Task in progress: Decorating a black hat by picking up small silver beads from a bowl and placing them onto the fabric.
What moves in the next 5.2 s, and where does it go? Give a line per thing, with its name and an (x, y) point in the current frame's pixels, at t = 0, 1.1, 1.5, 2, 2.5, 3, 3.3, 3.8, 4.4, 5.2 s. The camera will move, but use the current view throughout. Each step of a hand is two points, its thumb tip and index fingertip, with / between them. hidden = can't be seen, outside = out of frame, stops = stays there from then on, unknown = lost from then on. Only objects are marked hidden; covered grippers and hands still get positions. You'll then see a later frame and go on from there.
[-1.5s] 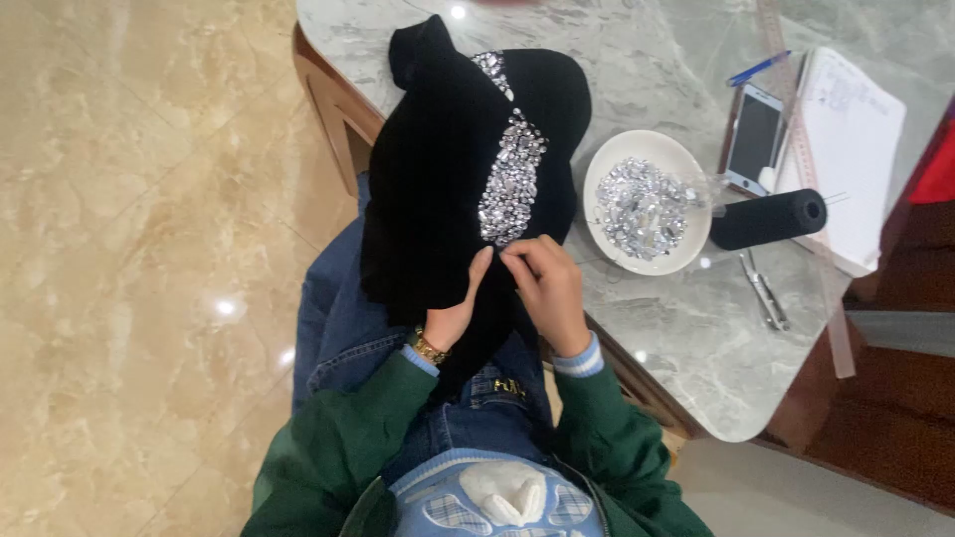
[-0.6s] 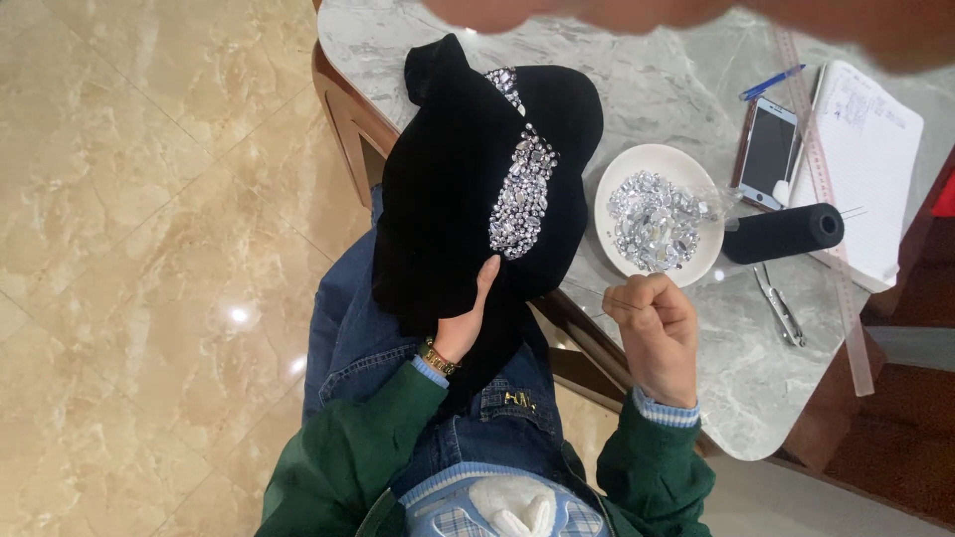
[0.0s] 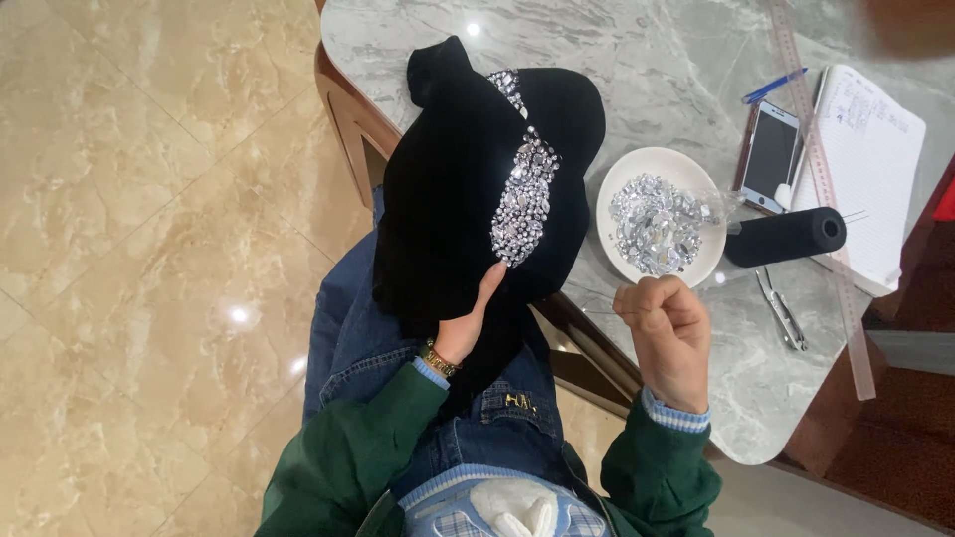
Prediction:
thin sewing needle with thread: (606, 312) (527, 266) hidden hidden hidden hidden hidden hidden hidden hidden
right hand: (646, 309)/(651, 317) (541, 269)/(533, 262) (530, 262)/(528, 267) (526, 263)/(524, 269) (520, 261)/(521, 266) (516, 262)/(519, 262) (514, 264)/(516, 262) (522, 259)/(518, 261) (525, 255)/(516, 254) (910, 286)/(886, 275)

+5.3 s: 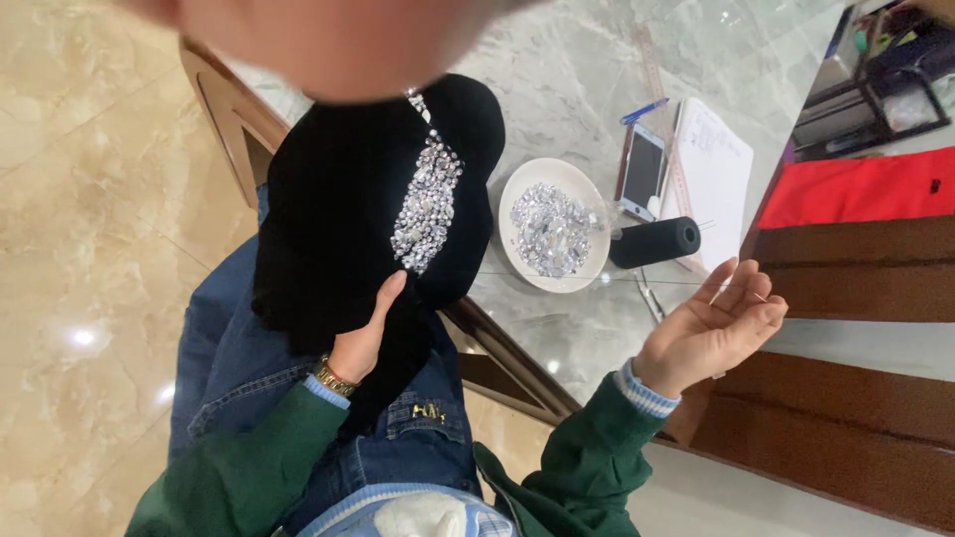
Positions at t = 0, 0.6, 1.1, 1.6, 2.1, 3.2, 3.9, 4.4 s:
thin sewing needle with thread: (762, 298) (412, 279) hidden hidden hidden hidden hidden (414, 271)
right hand: (775, 312)/(773, 300) (413, 285)/(420, 281) (532, 247)/(560, 230) (429, 292)/(434, 287) (559, 250)/(560, 246) (437, 289)/(434, 285) (430, 257)/(429, 249) (420, 273)/(423, 270)

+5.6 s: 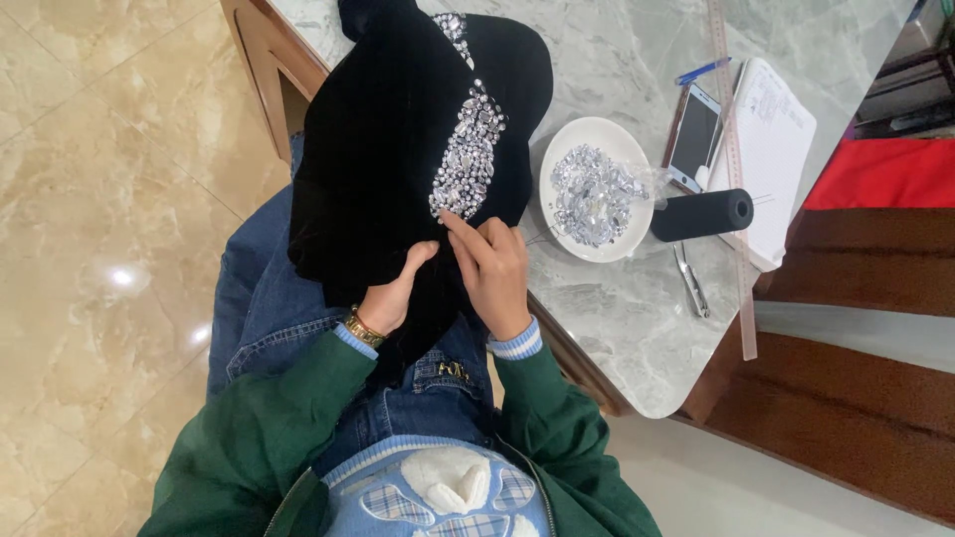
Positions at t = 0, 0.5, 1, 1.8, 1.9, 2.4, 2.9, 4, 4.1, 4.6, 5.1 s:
thin sewing needle with thread: hidden hidden hidden (467, 257) (465, 266) (473, 246) (482, 226) hidden hidden hidden (485, 230)
left hand: (438, 244)/(434, 242) (444, 236)/(436, 223) (468, 230)/(463, 227) (468, 236)/(465, 234) (467, 237)/(464, 235) (470, 239)/(464, 233) (470, 240)/(464, 236) (470, 244)/(467, 237) (469, 246)/(465, 237) (475, 243)/(464, 236) (479, 243)/(466, 240)
right hand: (456, 230)/(444, 212) (465, 228)/(468, 208) (512, 229)/(511, 206) (473, 263)/(470, 256) (471, 268)/(466, 261) (486, 237)/(479, 225) (486, 223)/(483, 221) (492, 223)/(494, 207) (491, 227)/(487, 215) (489, 230)/(486, 225) (488, 226)/(485, 224)

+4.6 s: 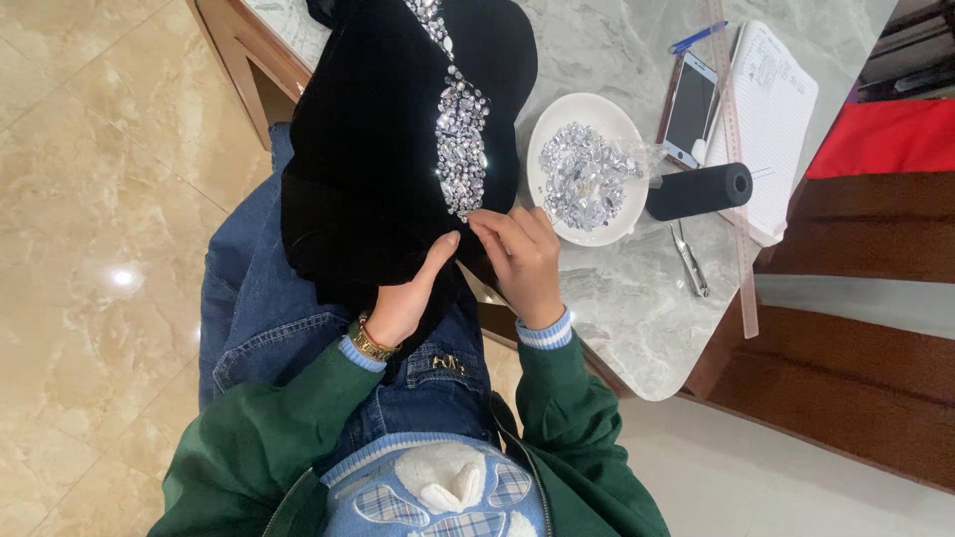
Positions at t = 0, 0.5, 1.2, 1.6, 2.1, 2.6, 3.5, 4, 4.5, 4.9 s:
thin sewing needle with thread: hidden (470, 220) hidden hidden hidden hidden hidden (480, 213) (473, 218) (454, 240)
left hand: (460, 235)/(450, 227) (464, 234)/(453, 231) (457, 231)/(449, 224) (454, 229)/(449, 221) (461, 221)/(445, 219) (452, 214)/(426, 220) (457, 194)/(455, 202) (466, 208)/(451, 214) (463, 217)/(445, 217) (466, 223)/(450, 218)
right hand: (474, 220)/(470, 215) (472, 216)/(469, 214) (472, 226)/(469, 208) (482, 217)/(477, 200) (469, 208)/(464, 207) (499, 200)/(489, 187) (485, 215)/(477, 204) (486, 212)/(482, 199) (479, 222)/(476, 211) (451, 246)/(455, 244)

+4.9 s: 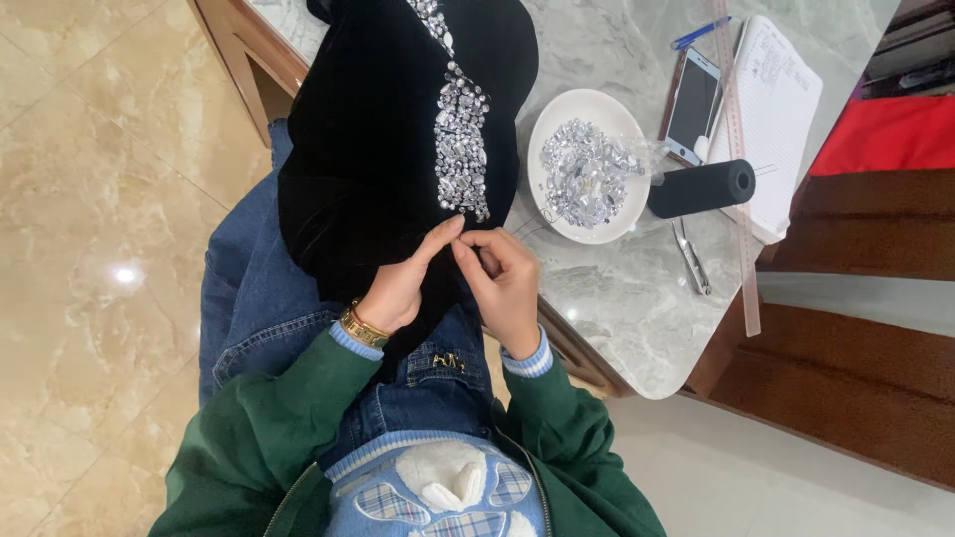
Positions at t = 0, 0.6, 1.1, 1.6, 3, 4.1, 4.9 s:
thin sewing needle with thread: (457, 237) (446, 270) (463, 244) (478, 220) (488, 229) (481, 227) (479, 228)
left hand: (468, 221)/(452, 215) (473, 218)/(448, 217) (479, 215)/(441, 214) (480, 223)/(451, 219) (490, 218)/(458, 218) stops
right hand: (454, 243)/(457, 242) (454, 266)/(447, 262) (501, 242)/(499, 224) (484, 223)/(486, 216) (479, 240)/(493, 216) (475, 238)/(487, 214) (475, 241)/(486, 221)

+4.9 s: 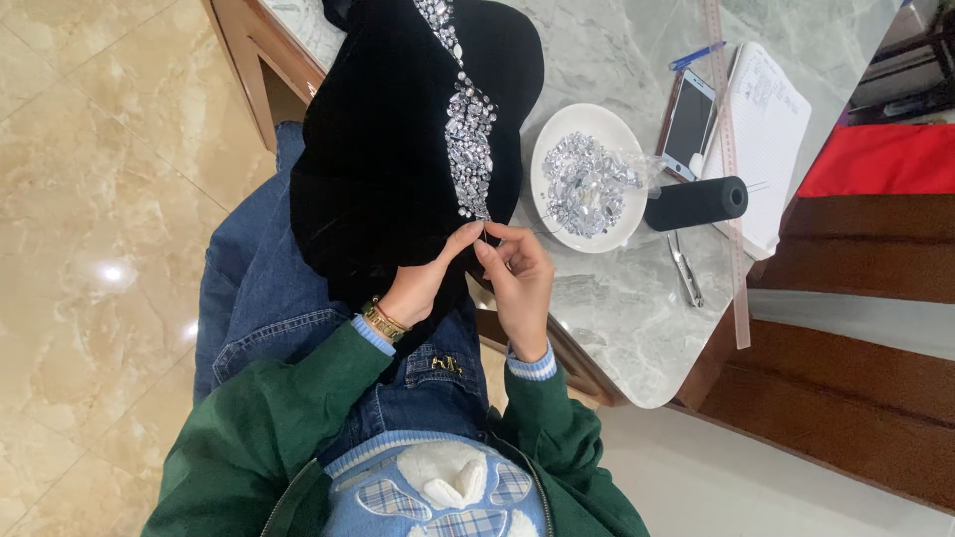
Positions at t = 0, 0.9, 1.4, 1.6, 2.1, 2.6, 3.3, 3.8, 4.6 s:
thin sewing needle with thread: (483, 234) (476, 219) (474, 238) (471, 244) (475, 223) (466, 211) (491, 210) (481, 232) (473, 231)
left hand: (496, 219)/(465, 213) (486, 224)/(447, 215) (481, 215)/(444, 219) (481, 212)/(449, 220) (482, 213)/(446, 222) (489, 212)/(442, 213) (463, 213)/(437, 218) (466, 227)/(443, 231) (472, 231)/(437, 223)
right hand: (479, 246)/(490, 227) (484, 207)/(478, 211) (475, 254)/(492, 238) (466, 256)/(479, 251) (474, 223)/(482, 228) (463, 202)/(469, 210) (492, 218)/(489, 195) (475, 239)/(480, 224) (475, 232)/(483, 233)

